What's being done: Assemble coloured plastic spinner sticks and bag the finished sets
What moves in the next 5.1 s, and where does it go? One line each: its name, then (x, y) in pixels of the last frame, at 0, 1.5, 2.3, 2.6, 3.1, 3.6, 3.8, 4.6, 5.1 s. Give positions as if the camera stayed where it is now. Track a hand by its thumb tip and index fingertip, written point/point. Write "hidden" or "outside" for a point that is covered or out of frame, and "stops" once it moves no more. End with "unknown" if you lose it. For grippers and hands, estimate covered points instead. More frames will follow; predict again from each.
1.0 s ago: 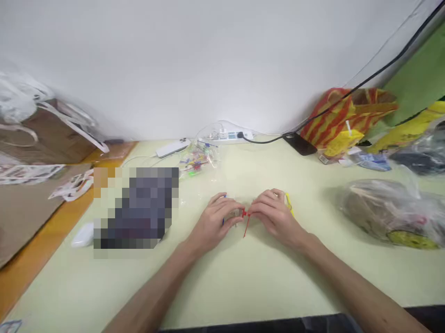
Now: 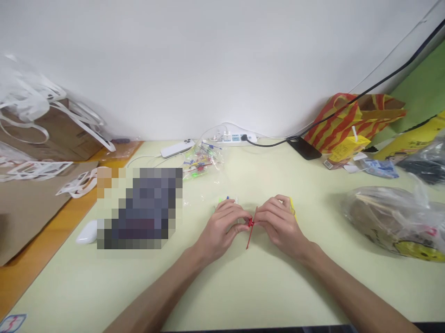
red spinner stick: (251, 227) (245, 213) hidden hidden hidden hidden hidden hidden hidden
black spinner stick: hidden (274, 208) (279, 214) (275, 212) (270, 215) (266, 206) (266, 205) (271, 215) (270, 218)
black spinner suction base: hidden hidden (269, 216) (267, 218) (262, 216) (258, 213) (257, 211) (263, 214) (265, 218)
left hand: (250, 226)/(252, 224) (245, 217)/(247, 203) (270, 228)/(274, 212) (266, 221)/(271, 218) (259, 217)/(270, 211) (257, 218)/(260, 213) (255, 215)/(260, 212) (262, 221)/(266, 214) (264, 223)/(267, 217)
right hand: (264, 216)/(257, 225) (268, 216)/(272, 217) (279, 207)/(281, 208) (276, 212)/(273, 215) (271, 214)/(269, 218) (268, 210)/(266, 210) (268, 208)/(266, 210) (271, 212)/(272, 215) (269, 215)/(272, 218)

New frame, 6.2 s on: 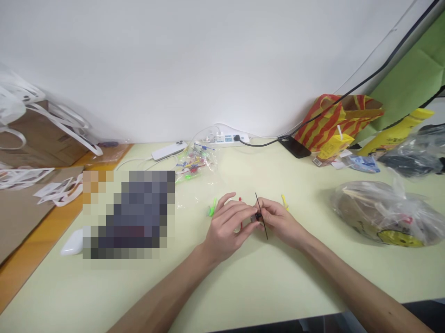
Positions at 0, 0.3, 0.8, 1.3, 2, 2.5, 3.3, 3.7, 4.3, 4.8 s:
black spinner stick: (262, 216) (261, 214) (254, 208) (250, 213) (249, 202) stops
black spinner suction base: (258, 216) (257, 214) (250, 207) (247, 211) stops
yellow spinner stick: (285, 203) (285, 203) (285, 203) (285, 203) (285, 203) (285, 203) (288, 215) (287, 216) (281, 224) (277, 229)
yellow spinner suction base: hidden hidden (284, 210) (284, 210) (277, 204) (268, 230) (267, 224) (266, 223) (265, 219) (271, 225)
left hand: (257, 222)/(260, 214) (257, 220)/(258, 213) (250, 214)/(251, 209) (246, 215)/(251, 211) (253, 218)/(256, 205) (262, 226)/(274, 224) (263, 230)/(271, 218) (261, 228)/(269, 221) (264, 228)/(267, 218) (270, 236)/(271, 224)
right hand: (260, 210)/(260, 219) (261, 206)/(265, 216) (282, 196)/(286, 201) (283, 214)/(284, 211) (275, 208)/(273, 208) (268, 237)/(268, 231) (289, 211)/(286, 212) (287, 211)/(288, 214) (279, 219)/(280, 222) (275, 222)/(276, 224)

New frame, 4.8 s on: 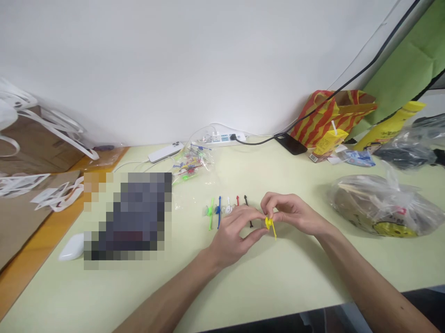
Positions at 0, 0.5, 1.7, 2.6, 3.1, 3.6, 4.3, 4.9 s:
black spinner stick: (248, 205) (248, 205) (248, 205) (248, 205) (248, 205) (248, 205) (264, 215) (263, 214)
black spinner suction base: (246, 209) (246, 209) (246, 209) (246, 209) (246, 209) (246, 209) (260, 208) hidden
yellow spinner stick: (272, 225) (271, 225) (270, 227) (265, 224) (261, 210) (263, 212) (263, 208) (263, 205)
yellow spinner suction base: (268, 222) (266, 221) (266, 222) (261, 215) (258, 203) (258, 206) hidden hidden
green spinner stick: (211, 212) (211, 212) (211, 212) (211, 212) (211, 212) (211, 212) (211, 212) (240, 213)
blue spinner stick: (219, 210) (219, 210) (219, 210) (219, 210) (219, 210) (221, 220) (239, 200) (239, 200)
left hand: (267, 232)/(268, 221) (264, 231)/(266, 220) (265, 231)/(267, 221) (258, 221)/(263, 216) (228, 198)/(227, 197) (226, 200)/(221, 207) (226, 197)/(232, 193) (217, 197)/(217, 184)
right hand: (271, 219)/(272, 221) (269, 219)/(271, 222) (265, 221)/(270, 219) (260, 217)/(257, 210) (258, 206)/(255, 203) (259, 203)/(255, 200) (261, 198)/(257, 199) (240, 222)/(236, 209)

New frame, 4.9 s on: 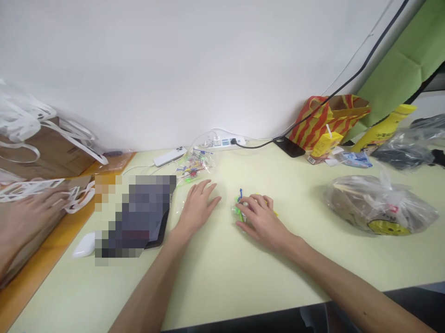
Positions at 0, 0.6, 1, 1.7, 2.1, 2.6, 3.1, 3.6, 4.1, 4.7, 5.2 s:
green spinner stick: (238, 212) (241, 221) (233, 179) (223, 186) (217, 187) hidden hidden hidden hidden hidden hidden
blue spinner stick: (241, 195) (241, 195) (241, 195) (241, 195) (241, 195) (241, 195) (241, 195) (240, 205) (230, 174) (217, 192) (213, 196)
small clear plastic bag: (193, 201) (202, 200) (204, 195) (198, 197) stops
left hand: (218, 198)/(218, 186) (216, 198)/(218, 192) (213, 198)/(217, 194) (210, 193)/(214, 194) stops
right hand: (240, 222)/(236, 209) (242, 226)/(237, 216) (236, 185)/(228, 178) (230, 185)/(230, 187) (227, 184)/(228, 187) (220, 184)/(221, 188) (220, 186)/(222, 188) (241, 202)/(248, 200) (233, 178)/(236, 176) (226, 190)/(220, 195) (222, 192)/(221, 196)

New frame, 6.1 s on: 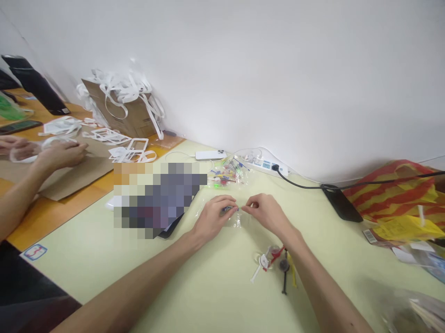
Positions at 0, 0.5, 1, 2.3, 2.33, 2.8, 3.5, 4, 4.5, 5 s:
white spinner stick: (262, 262) (262, 263) (257, 233) (263, 221) (263, 221) (267, 217) (240, 219) (234, 215) hidden hidden
right hand: (244, 208)/(247, 214) (270, 263)/(266, 260) (267, 231)/(261, 230) (281, 235)/(277, 226) (281, 234)/(278, 227) (286, 222)/(282, 228) (257, 217)/(252, 224) (246, 219)/(246, 227) (241, 213)/(240, 221) (281, 258)/(288, 252)

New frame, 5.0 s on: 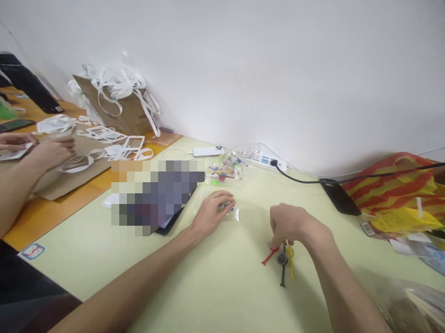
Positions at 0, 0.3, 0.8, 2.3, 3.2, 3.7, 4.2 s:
red spinner stick: (272, 253) (273, 254) (272, 257) (241, 214) (233, 215) (232, 217) (229, 218)
right hand: (279, 252)/(285, 246) (275, 243)/(266, 240) (276, 260)/(273, 247) (256, 214)/(253, 216) (239, 215)/(238, 218) (250, 213)/(247, 218) (261, 221)/(272, 227)

